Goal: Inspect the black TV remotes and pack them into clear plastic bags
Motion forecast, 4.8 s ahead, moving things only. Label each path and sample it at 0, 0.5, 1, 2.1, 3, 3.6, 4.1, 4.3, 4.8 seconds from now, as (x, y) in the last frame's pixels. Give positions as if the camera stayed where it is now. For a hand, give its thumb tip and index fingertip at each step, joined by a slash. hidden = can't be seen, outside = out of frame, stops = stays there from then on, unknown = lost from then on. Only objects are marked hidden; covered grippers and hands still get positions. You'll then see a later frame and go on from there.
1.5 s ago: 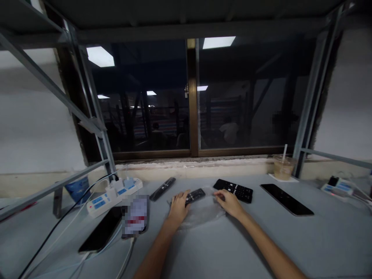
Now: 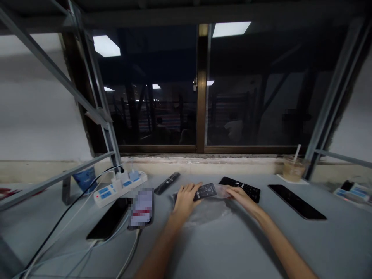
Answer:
black TV remote: (198, 193) (197, 192) (206, 192) (226, 187) (236, 194) (234, 192) (233, 191) (237, 195) (237, 195)
clear plastic bag: (203, 192) (201, 192) (204, 193) (197, 197) (196, 196) (189, 196) (187, 191) (190, 197) (190, 197)
left hand: (201, 199)/(202, 184) (204, 198)/(206, 184) (201, 198)/(205, 185) (210, 208)/(206, 195) (204, 202)/(204, 196) (200, 197)/(199, 191) (193, 182)/(185, 178) (175, 185)/(170, 177) (176, 185)/(175, 177)
right hand: (224, 188)/(219, 192) (220, 193)/(218, 196) (221, 191)/(218, 191) (233, 186)/(233, 182) (243, 202)/(241, 196) (232, 195)/(230, 194) (233, 196)/(231, 193) (231, 193)/(230, 192) (228, 191)/(226, 191)

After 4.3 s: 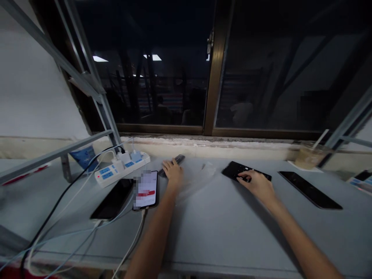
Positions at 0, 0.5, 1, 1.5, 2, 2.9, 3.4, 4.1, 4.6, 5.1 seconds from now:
black TV remote: (172, 165) (178, 164) (199, 174) (199, 175) (205, 176) (222, 170) (254, 170) (239, 172) (224, 179) (223, 183)
clear plastic bag: (173, 164) (180, 163) (204, 173) (205, 174) (209, 176) (207, 171) (203, 172) (199, 176) (190, 171) (178, 168)
left hand: (179, 168)/(173, 160) (180, 168)/(179, 160) (206, 178)/(204, 169) (212, 181)/(205, 169) (217, 184)/(212, 169) (208, 177)/(206, 165) (208, 174)/(199, 171) (209, 188)/(209, 178) (197, 179)/(194, 173) (181, 171)/(178, 166)
right hand: (239, 178)/(238, 177) (236, 176)/(234, 176) (236, 170)/(233, 169) (232, 177)/(228, 174) (232, 175)/(226, 176) (242, 167)/(237, 169) (277, 161)/(260, 167) (257, 164)/(251, 163) (232, 184)/(230, 176) (234, 190)/(231, 182)

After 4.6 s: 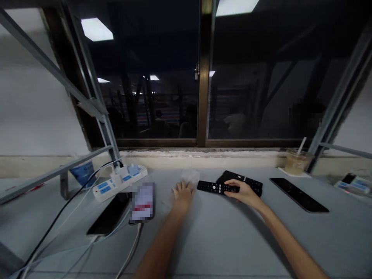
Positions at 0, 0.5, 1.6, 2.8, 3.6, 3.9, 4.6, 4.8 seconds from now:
clear plastic bag: (186, 182) (174, 180) (190, 178) (181, 163) (171, 182) (173, 175) (184, 170) (179, 167)
left hand: (193, 190)/(190, 183) (178, 182)/(175, 178) (194, 184)/(198, 184) (185, 178)/(191, 173) (172, 184)/(178, 180) (174, 179)/(180, 177) (179, 173)/(185, 172) (179, 176)/(189, 170)

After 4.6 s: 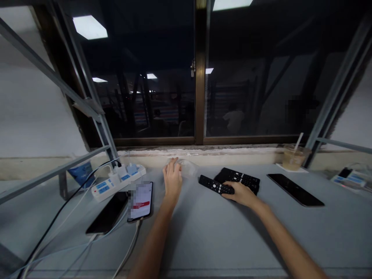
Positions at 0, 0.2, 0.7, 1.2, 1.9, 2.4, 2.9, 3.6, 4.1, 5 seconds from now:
black TV remote: (216, 185) (216, 186) (216, 186) (222, 170) (231, 178) (230, 178) (223, 180) (213, 187) (209, 185) (206, 181)
clear plastic bag: (181, 168) (176, 165) (187, 182) (183, 177) (185, 184) (187, 187) (185, 187) (182, 183) (189, 185) (200, 181)
left hand: (176, 171)/(183, 170) (176, 174)/(186, 168) (191, 185)/(200, 181) (191, 180)/(194, 182) (199, 184)/(201, 176) (204, 189)/(209, 182) (208, 190)/(206, 186) (205, 188)/(207, 184) (209, 191)/(208, 175) (206, 188)/(205, 175)
right hand: (224, 194)/(221, 187) (224, 194)/(220, 186) (223, 191)/(220, 185) (229, 172)/(230, 167) (244, 166)/(244, 162) (240, 166)/(242, 165) (232, 169)/(238, 170) (218, 183)/(216, 180) (221, 177)/(216, 173) (224, 176)/(215, 173)

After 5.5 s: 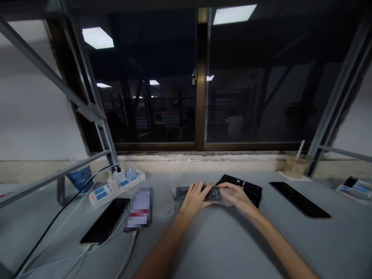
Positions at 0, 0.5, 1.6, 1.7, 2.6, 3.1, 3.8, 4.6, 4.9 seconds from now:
black TV remote: (241, 191) (241, 191) (241, 191) (241, 191) (244, 192) (244, 197) (236, 178) stops
black TV remote: (200, 193) (201, 194) (205, 184) (206, 186) (206, 187) (202, 183) stops
clear plastic bag: hidden hidden hidden hidden hidden hidden hidden (170, 189) (182, 181)
clear plastic bag: (203, 194) (207, 192) (207, 185) (207, 186) (209, 187) (206, 183) stops
left hand: (210, 202)/(213, 185) (210, 197)/(211, 182) (182, 185)/(183, 181) (191, 189)/(192, 187) (200, 195)/(201, 191) (203, 196)/(202, 189) (204, 195)/(202, 188) (172, 182)/(174, 183) (182, 180)/(184, 179)
right hand: (218, 190)/(217, 190) (225, 180)/(215, 186) (224, 184)/(223, 185) (224, 185)/(222, 185) (232, 190)/(226, 183) (238, 200)/(240, 193) (237, 181)/(239, 178) (238, 175)/(237, 179) (232, 178)/(233, 180)

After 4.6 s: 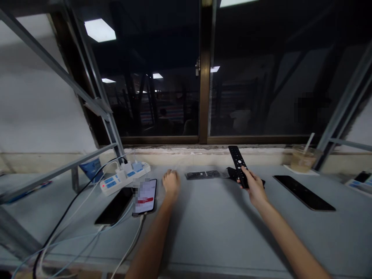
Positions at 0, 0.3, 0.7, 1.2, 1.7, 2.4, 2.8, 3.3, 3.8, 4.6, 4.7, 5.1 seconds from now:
black TV remote: (239, 166) (236, 168) (233, 168) (226, 171) (230, 166) (229, 164) (237, 163) (233, 177) (231, 176) (208, 187) (207, 187) (210, 182)
clear plastic bag: (173, 180) (185, 172) (189, 176) (184, 179) (183, 177) (182, 179) (181, 176) (185, 177) (186, 181) (188, 182) (188, 182) (191, 178)
left hand: (175, 173)/(177, 174) (186, 172)/(187, 170) (187, 178)/(193, 174) (198, 182)/(201, 182) (190, 181)/(199, 179) (196, 178)/(199, 179) (193, 178)/(198, 175) (196, 182)/(205, 169) (211, 187)/(212, 178) (214, 190)/(214, 185) (215, 189)/(215, 184) (210, 186)/(211, 173)
right hand: (240, 167)/(240, 171) (235, 170)/(235, 172) (232, 172)/(233, 172) (227, 174)/(228, 169) (236, 168)/(237, 163) (243, 177)/(228, 173) (247, 166)/(254, 160) (246, 167)/(248, 164) (240, 167)/(246, 165) (217, 187)/(216, 179) (217, 188)/(214, 177) (220, 180)/(217, 185)

